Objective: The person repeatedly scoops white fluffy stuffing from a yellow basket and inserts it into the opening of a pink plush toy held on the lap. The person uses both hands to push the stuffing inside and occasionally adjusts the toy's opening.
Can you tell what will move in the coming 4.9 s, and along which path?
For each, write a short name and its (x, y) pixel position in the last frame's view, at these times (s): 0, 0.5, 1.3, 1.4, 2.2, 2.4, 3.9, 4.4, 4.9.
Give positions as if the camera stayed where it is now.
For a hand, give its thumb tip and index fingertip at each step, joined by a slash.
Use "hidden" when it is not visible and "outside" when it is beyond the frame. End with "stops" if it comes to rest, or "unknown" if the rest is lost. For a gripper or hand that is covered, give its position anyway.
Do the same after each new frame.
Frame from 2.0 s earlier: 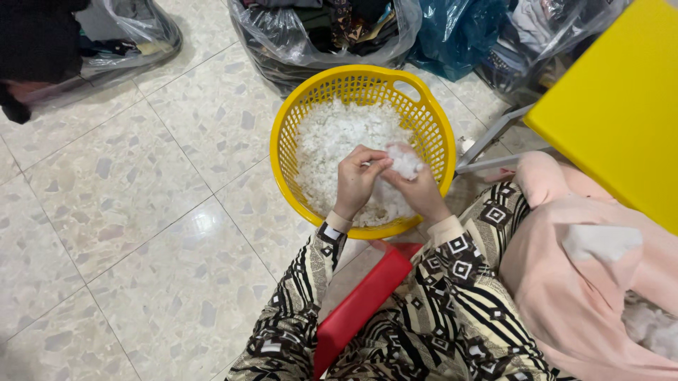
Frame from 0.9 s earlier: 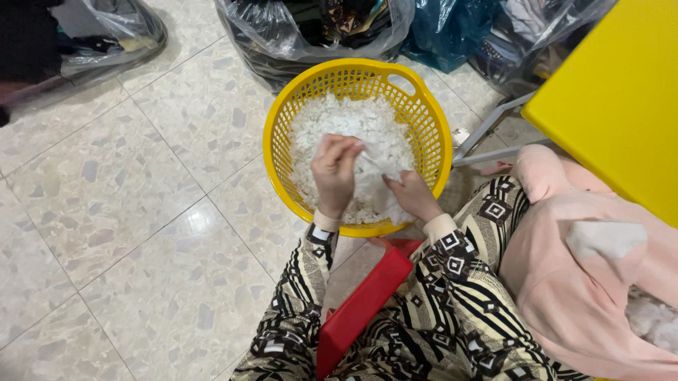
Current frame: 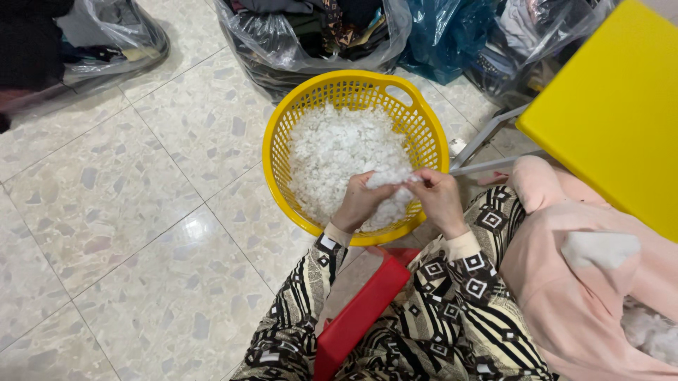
clump of white stuffing: (393, 181) (373, 175) (367, 172) (377, 163) (377, 186) (405, 186) (398, 193) (407, 193) (383, 183)
left hand: (395, 188)/(399, 179) (373, 181)/(374, 169) (354, 164)/(352, 151) (349, 172)/(363, 146) (361, 168)/(361, 166) (324, 145)/(324, 142) (383, 173)/(384, 174) (361, 158)/(347, 138) (381, 186)/(380, 172)
right hand: (407, 182)/(408, 180) (427, 149)/(436, 126) (401, 156)/(424, 128) (380, 173)/(389, 138) (392, 187)/(389, 181) (401, 187)/(405, 180) (406, 195)/(405, 190) (414, 185)/(409, 177) (407, 179)/(405, 169)

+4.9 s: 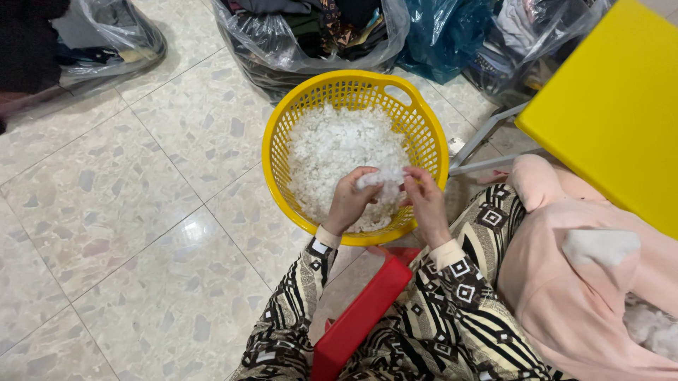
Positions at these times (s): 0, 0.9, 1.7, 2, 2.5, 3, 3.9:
clump of white stuffing: (382, 183) (361, 176) (353, 184) (360, 180) (351, 186) (349, 180) (397, 191)
left hand: (380, 185)/(380, 172) (355, 176)/(353, 167) (345, 184)/(345, 179) (345, 177)/(347, 171) (361, 188)/(362, 183) (353, 177)/(354, 178) (327, 164)/(330, 162)
right hand: (406, 179)/(404, 169) (385, 167)/(382, 164) (395, 155)/(394, 152) (380, 177)/(381, 157) (414, 145)/(412, 145) (416, 153)/(414, 150) (390, 193)/(391, 188)

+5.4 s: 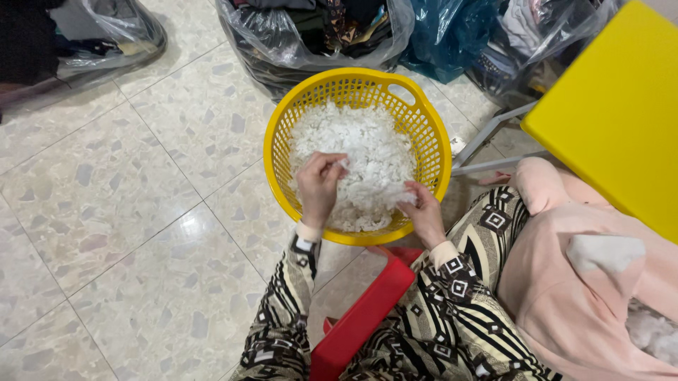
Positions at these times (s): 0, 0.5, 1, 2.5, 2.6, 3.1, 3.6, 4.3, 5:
pink plush toy: (597, 287) (597, 287) (597, 287) (597, 287) (597, 287) (597, 287) (597, 287) (588, 296) (577, 284)
clump of white stuffing: (397, 196) (395, 192) (399, 191) (411, 192) (407, 187) (429, 160) hidden hidden hidden
left hand: (339, 165)/(342, 161) (370, 180)/(374, 178) (390, 193)/(391, 188) (354, 138)/(354, 133) (361, 141)/(346, 119) (343, 144)/(344, 140) (424, 200)/(419, 153) (660, 356)/outside (590, 354)/(613, 299)
right hand: (399, 204)/(404, 185) (404, 199)/(407, 189) (401, 198)/(399, 187) (416, 192)/(417, 184) (414, 192)/(416, 182) (435, 161)/(439, 156) (471, 252)/(486, 216) outside outside

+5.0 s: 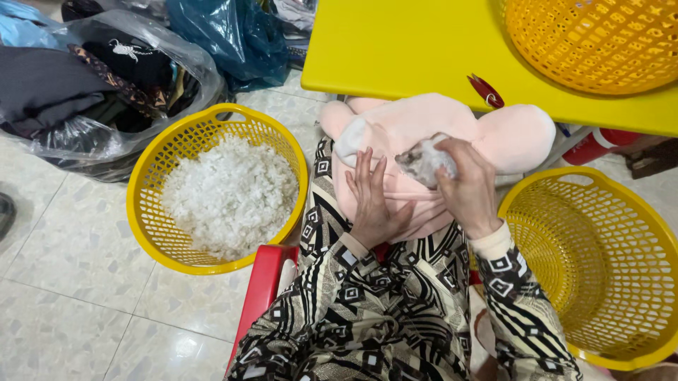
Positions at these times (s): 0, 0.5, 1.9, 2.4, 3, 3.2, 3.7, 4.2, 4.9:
clump of white stuffing: (434, 161) (485, 135) (342, 109) (221, 142) (197, 197) (210, 203) (205, 182) (245, 187) (233, 191)
left hand: (412, 204)/(382, 159) (416, 215)/(406, 160) (329, 117)/(325, 95) (225, 149)/(219, 139) (189, 195)/(188, 192) (197, 201)/(203, 206) (204, 196)/(213, 190) (155, 192)/(160, 190) (184, 188)/(174, 177)
right hand: (440, 170)/(439, 150) (500, 129)/(511, 112) (432, 181)/(446, 137) (279, 163)/(283, 106) (195, 135)/(180, 134) (204, 153)/(186, 135) (216, 188)/(201, 170) (255, 190)/(251, 177) (229, 196)/(226, 190)

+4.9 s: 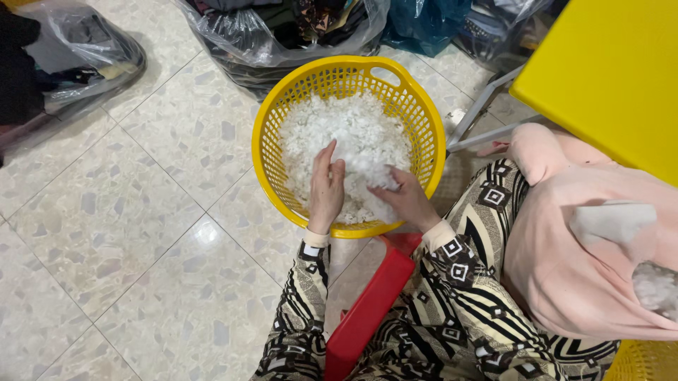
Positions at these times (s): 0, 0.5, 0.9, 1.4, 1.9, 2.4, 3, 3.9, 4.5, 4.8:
clump of white stuffing: (381, 185) (394, 190) (379, 175) (372, 185) (370, 180) (358, 181) (359, 180) (374, 176) (393, 178) (382, 174)
left hand: (342, 161)/(337, 144) (300, 168)/(298, 162) (366, 172)/(353, 145) (380, 183)/(380, 173) (369, 174)/(362, 169) (361, 169)/(363, 161) (362, 169)/(366, 163) (364, 166)/(360, 161) (333, 156)/(320, 137) (382, 183)/(370, 150)
right hand: (374, 188)/(371, 178) (388, 181)/(385, 178) (380, 180)/(383, 161) (379, 176)/(383, 159) (423, 155)/(428, 156) (426, 156)/(428, 154) (420, 145)/(420, 140) (369, 189)/(369, 156) (386, 170)/(390, 162) (381, 171)/(385, 162)

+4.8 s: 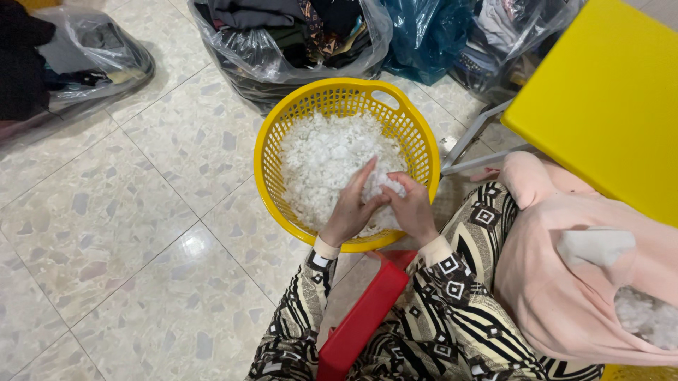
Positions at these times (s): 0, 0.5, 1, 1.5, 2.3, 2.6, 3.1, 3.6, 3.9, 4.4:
clump of white stuffing: (385, 188) (392, 197) (404, 198) (372, 179) (353, 184) (368, 193) (353, 191) (334, 186) (356, 194) (367, 177)
left hand: (385, 196)/(375, 165) (377, 195)/(375, 181) (309, 165)/(308, 165) (376, 186)/(363, 160) (363, 196)/(356, 167) (369, 198)/(370, 190) (359, 195)/(359, 183) (341, 189)/(339, 173) (361, 196)/(361, 187) (336, 182)/(361, 163)
right hand: (383, 186)/(388, 178) (391, 187)/(395, 180) (403, 184)/(406, 179) (396, 187)/(383, 172) (416, 161)/(416, 146) (402, 167)/(401, 164) (449, 143)/(447, 139) (407, 167)/(423, 137) (388, 170)/(386, 170) (361, 188)/(369, 162)

